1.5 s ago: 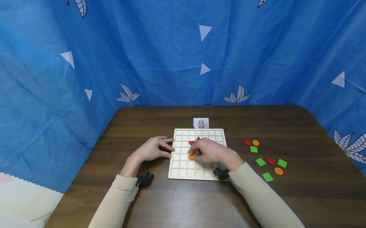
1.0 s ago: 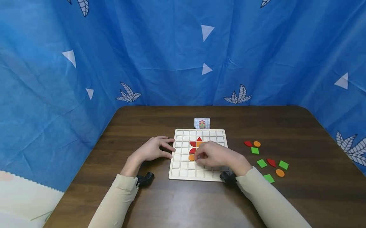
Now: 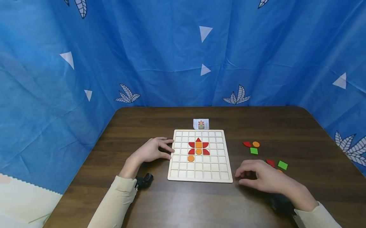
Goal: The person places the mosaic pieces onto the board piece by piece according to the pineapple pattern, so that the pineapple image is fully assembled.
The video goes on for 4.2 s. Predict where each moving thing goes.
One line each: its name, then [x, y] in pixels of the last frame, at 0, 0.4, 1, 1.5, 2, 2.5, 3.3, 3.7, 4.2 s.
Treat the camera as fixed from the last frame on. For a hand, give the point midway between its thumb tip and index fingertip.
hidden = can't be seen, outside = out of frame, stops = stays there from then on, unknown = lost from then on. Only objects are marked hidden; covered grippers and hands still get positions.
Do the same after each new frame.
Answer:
green square mosaic piece: [268, 179] [268, 179] [268, 179] [269, 181] [265, 177] [240, 168] [208, 152] [199, 154] [198, 158]
right hand: [238, 183] [260, 183] [269, 185] [269, 185] [264, 181] [240, 171] [207, 155] [198, 159] [197, 161]

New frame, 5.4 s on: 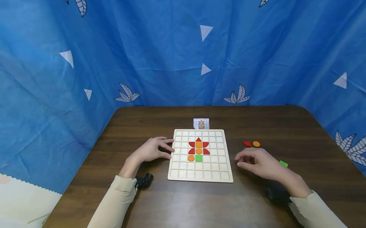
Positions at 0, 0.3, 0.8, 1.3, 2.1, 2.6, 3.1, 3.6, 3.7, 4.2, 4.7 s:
orange round mosaic piece: [279, 173] [279, 173] [279, 173] [279, 173] [277, 174] [253, 162] [225, 153] [209, 151] [208, 153] [207, 157] [207, 159]
right hand: [238, 165] [256, 163] [275, 168] [281, 174] [276, 176] [253, 166] [224, 158] [207, 155] [206, 156] [204, 163] [206, 163]

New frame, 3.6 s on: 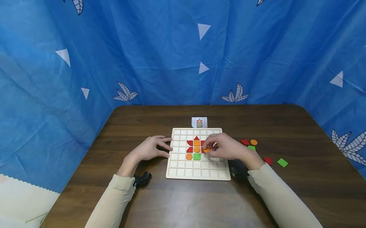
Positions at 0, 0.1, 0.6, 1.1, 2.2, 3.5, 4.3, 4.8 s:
orange round mosaic piece: [207, 150] [206, 151] [205, 156] stops
green square mosaic piece: [283, 163] [283, 163] [283, 163] [283, 163] hidden [287, 161] [273, 156] [248, 150]
right hand: [205, 154] [204, 155] [202, 161] [204, 162] [248, 160] [287, 161] [273, 159] [248, 153]

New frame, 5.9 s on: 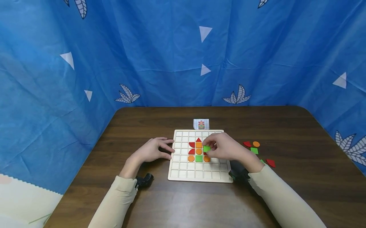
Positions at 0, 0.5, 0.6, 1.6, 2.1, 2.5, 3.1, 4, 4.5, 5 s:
green square mosaic piece: [206, 149] [194, 159] [193, 161] [191, 166] stops
orange round mosaic piece: [256, 144] [256, 144] [256, 144] [256, 144] [256, 144] [256, 144] [256, 144] [257, 145] [252, 141] [233, 143]
right hand: [205, 152] [191, 162] [191, 164] [191, 168] [223, 156] [247, 150] [258, 146] [258, 148] [253, 143] [235, 146]

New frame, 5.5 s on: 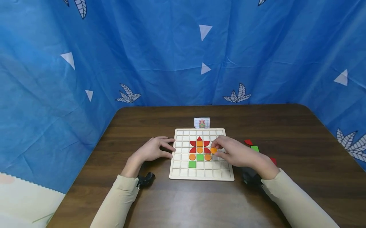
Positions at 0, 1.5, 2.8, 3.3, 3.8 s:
orange round mosaic piece: [214, 151] [200, 165] stops
right hand: [214, 154] [199, 169] [247, 164] [261, 167] [259, 168]

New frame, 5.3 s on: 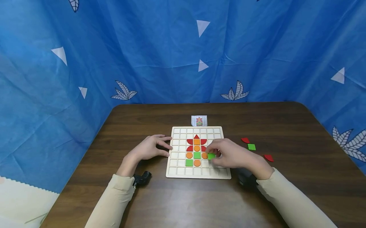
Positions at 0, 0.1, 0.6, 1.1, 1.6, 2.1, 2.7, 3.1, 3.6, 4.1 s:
green square mosaic piece: [212, 156] [210, 156] [206, 161] stops
right hand: [209, 160] [207, 161] [203, 165] [203, 168] [205, 169] [221, 165] [248, 150] [265, 156] [270, 160] [269, 158]

